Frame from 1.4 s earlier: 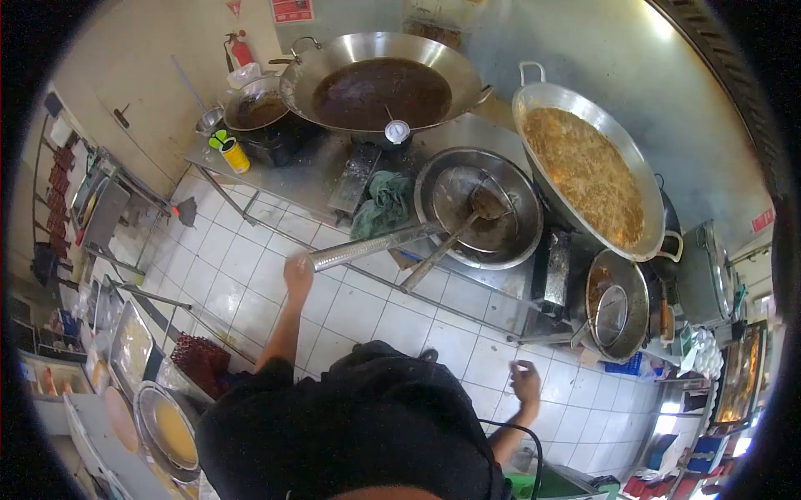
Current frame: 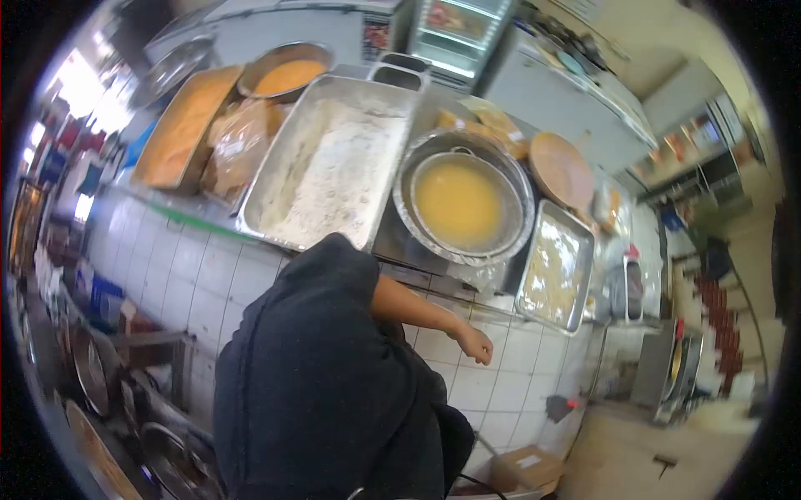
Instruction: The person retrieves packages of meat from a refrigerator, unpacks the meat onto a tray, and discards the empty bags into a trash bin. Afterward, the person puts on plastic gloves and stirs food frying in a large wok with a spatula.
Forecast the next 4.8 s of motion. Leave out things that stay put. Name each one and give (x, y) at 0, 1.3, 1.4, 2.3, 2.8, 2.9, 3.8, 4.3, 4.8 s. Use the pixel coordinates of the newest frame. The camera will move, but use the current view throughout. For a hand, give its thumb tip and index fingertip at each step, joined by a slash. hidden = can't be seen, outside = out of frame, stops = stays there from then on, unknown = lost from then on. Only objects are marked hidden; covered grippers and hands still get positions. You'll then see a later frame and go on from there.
left hand: (485, 365)/(485, 365) (547, 382)/(545, 382) (562, 375)/(560, 375) (675, 342)/(673, 339) (682, 297)/(677, 291) (682, 290)/(679, 283) (642, 233)/(637, 228) (689, 127)/(687, 125) (693, 126)/(689, 120)
right hand: (472, 423)/(468, 422) (440, 457)/(436, 452) (473, 449)/(468, 447) (627, 407)/(627, 408) (718, 307)/(721, 303) (720, 305)/(724, 301) (699, 225)/(697, 223) (694, 215)/(694, 217) (695, 204)/(695, 205)

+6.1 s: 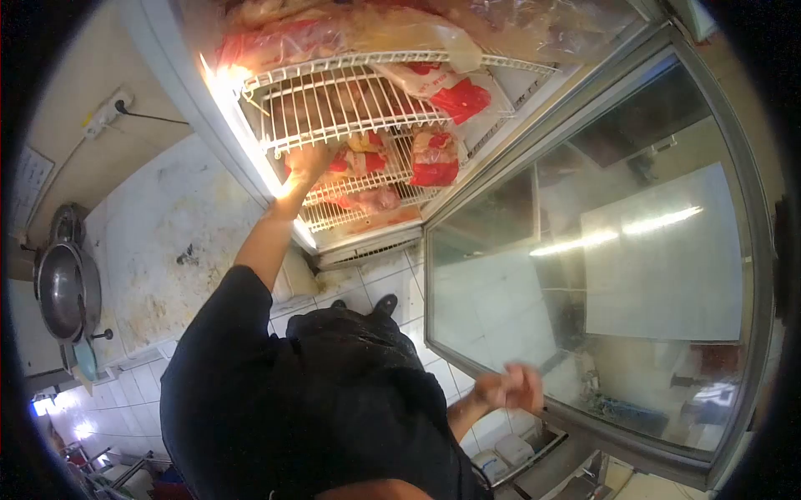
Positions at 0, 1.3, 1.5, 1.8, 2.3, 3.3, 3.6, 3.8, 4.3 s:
red and clear bag of yellowish chicken: (360, 155) (361, 158) (367, 158) (370, 155) (393, 171) (474, 232) (492, 246) stops
red and clear bag of pink chicken: (433, 157) (434, 146) (435, 151) (441, 149) (441, 149) (441, 149) (442, 152) (436, 153) (415, 159)
left hand: (337, 146)/(325, 136) (376, 180)/(365, 142) (382, 177)/(374, 145) (385, 173)/(371, 146) (417, 169)/(402, 150) (404, 170)/(391, 167) (447, 155)/(422, 134) (445, 162)/(423, 138) (402, 169)/(393, 140)
right hand: (517, 372)/(524, 378) (423, 153)/(438, 147) (423, 183)/(435, 178) (390, 217)/(399, 201) (366, 208)/(380, 179) (462, 252)/(481, 235) (477, 267)/(493, 255) stops

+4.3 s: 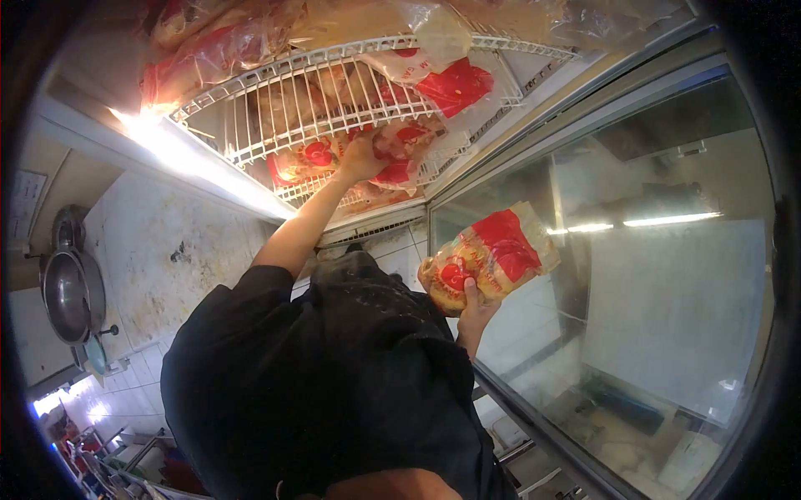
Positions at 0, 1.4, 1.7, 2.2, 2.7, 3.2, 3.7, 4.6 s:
glass refrigerator door: (613, 281) (613, 281) (613, 281) (613, 281) (588, 302) (542, 271) (410, 132) (410, 132)
red and clear bag of yellowish chicken: (488, 259) (495, 268) (523, 352) (463, 484) outside outside outside outside
red and clear bag of pink chicken: (403, 152) (395, 190) (433, 218) (519, 387) (505, 467) (589, 464) (554, 432) outside
left hand: (391, 160)/(381, 127) (379, 188)/(388, 169) (402, 224)/(425, 195) (471, 373)/(500, 355) (497, 456)/(514, 451) (581, 456)/(593, 454) (546, 421)/(549, 408) outside
right hand: (468, 279)/(492, 265) (472, 296)/(501, 281) (470, 371)/(516, 369) outside outside outside outside outside

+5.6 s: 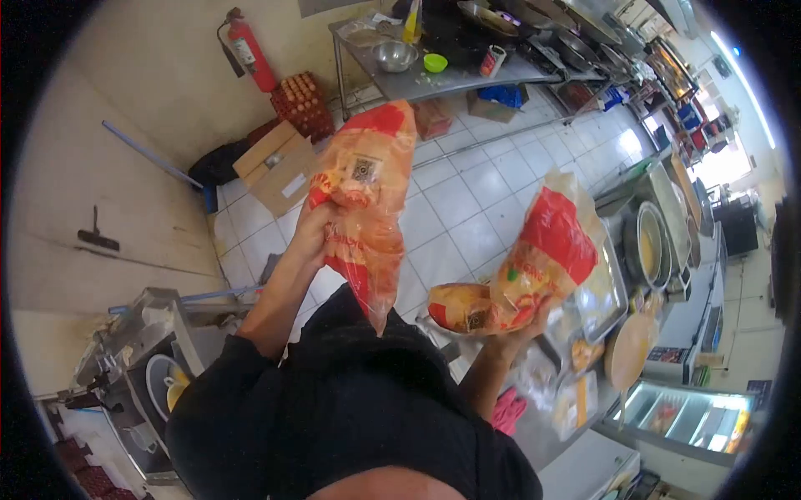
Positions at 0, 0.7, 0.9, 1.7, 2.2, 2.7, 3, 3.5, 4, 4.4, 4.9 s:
red and clear bag of yellowish chicken: (526, 269) (559, 211) (583, 175) (667, 180) (679, 203) (668, 193) stops
red and clear bag of pink chicken: (367, 206) (510, 103) (514, 101) (638, 117) (683, 162) (676, 201) stops
deep metal tray of orange flour: hidden (684, 188) (684, 188) (684, 188) (684, 188) (684, 188) (682, 186) (672, 160) (626, 127) (616, 134) (637, 142)
left hand: (338, 214)/(348, 177) (519, 89)/(523, 83) (527, 88)/(531, 81) (644, 111)/(645, 109) (687, 151)/(689, 152) (692, 153)/(694, 152) (682, 165)/(681, 167) (667, 135)/(666, 136) (609, 104)/(607, 105) (603, 108)/(602, 108) (628, 115)/(627, 114)
right hand: (554, 302)/(544, 268) (579, 186)/(583, 188) (601, 152)/(603, 152) (680, 161)/(682, 165) (689, 183)/(687, 193) (685, 174)/(686, 182) (680, 182)/(679, 188) (671, 164)/(674, 170) (641, 138)/(642, 139) (632, 141)/(633, 142) (645, 150)/(646, 154)

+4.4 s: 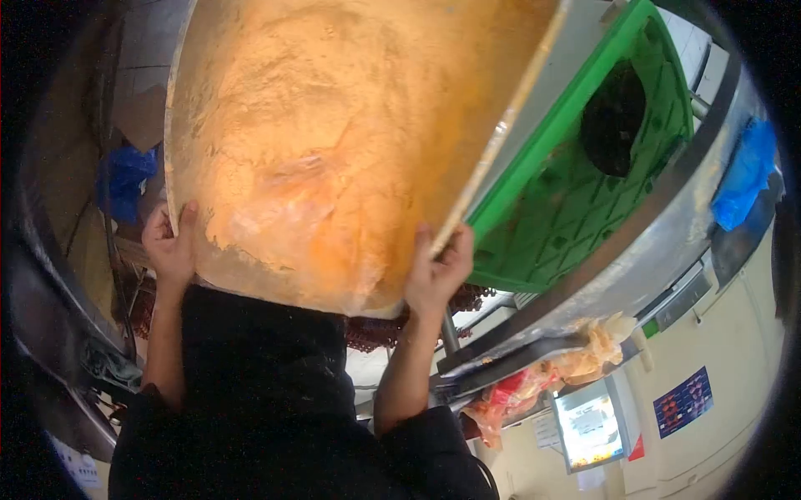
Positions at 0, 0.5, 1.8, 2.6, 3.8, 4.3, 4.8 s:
deep metal tray of orange flour: (350, 137) (545, 94) (586, 385) stops
steel bowl of orange batter: (595, 369) (595, 369) (595, 369) (595, 369) (570, 375) (563, 377) (564, 370)
left hand: (189, 203)/(189, 209) (307, 98)/(284, 106) (451, 96)/(432, 84) (629, 402)/(629, 389) (599, 369)/(607, 361) (582, 384)/(593, 377) (584, 381)/(595, 376)
right hand: (427, 224)/(435, 225) (525, 247)/(532, 244) (393, 396)/(391, 390) (478, 479)/(479, 478) (454, 465)/(451, 469) (464, 476)/(465, 477) (506, 410)/(513, 410)

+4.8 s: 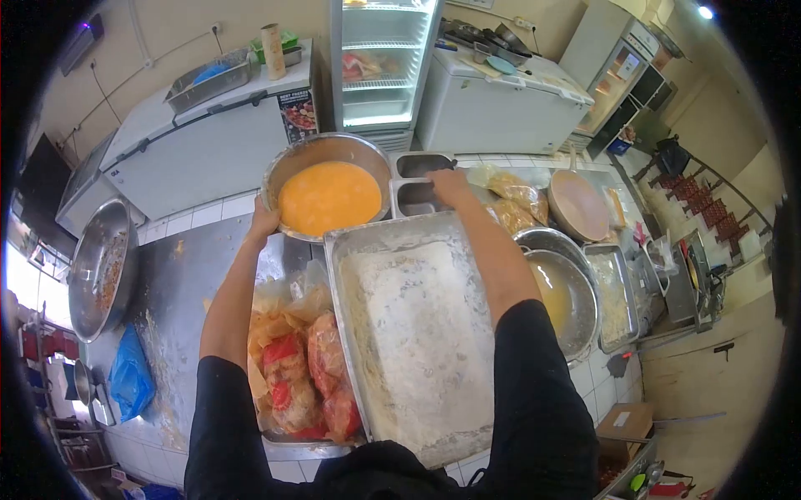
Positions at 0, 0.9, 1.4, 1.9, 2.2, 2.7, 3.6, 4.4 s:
steel bowl of orange batter: (328, 190) (426, 176) (438, 179) (453, 180) stops
pair of small steel containers: (424, 182) (547, 179) (627, 211) (623, 279) (611, 278) stops
steel basin with colander of yellow liquid: (553, 297) (553, 297) (553, 297) (553, 297) (553, 297) (550, 302) (584, 281) (197, 256)
left hand: (284, 208)/(273, 192) (396, 183)/(379, 166) (417, 198)/(400, 182) (470, 182)/(460, 155) (526, 240)/(519, 224) (515, 244)/(500, 245) (505, 199)/(490, 219) (142, 250)/(146, 262)
right hand: (437, 193)/(430, 179) (555, 184)/(557, 175) (631, 224)/(636, 218) (624, 288)/(632, 281) (624, 303)/(639, 293) (590, 332)/(591, 334) (664, 290)/(658, 296) (283, 218)/(300, 227)

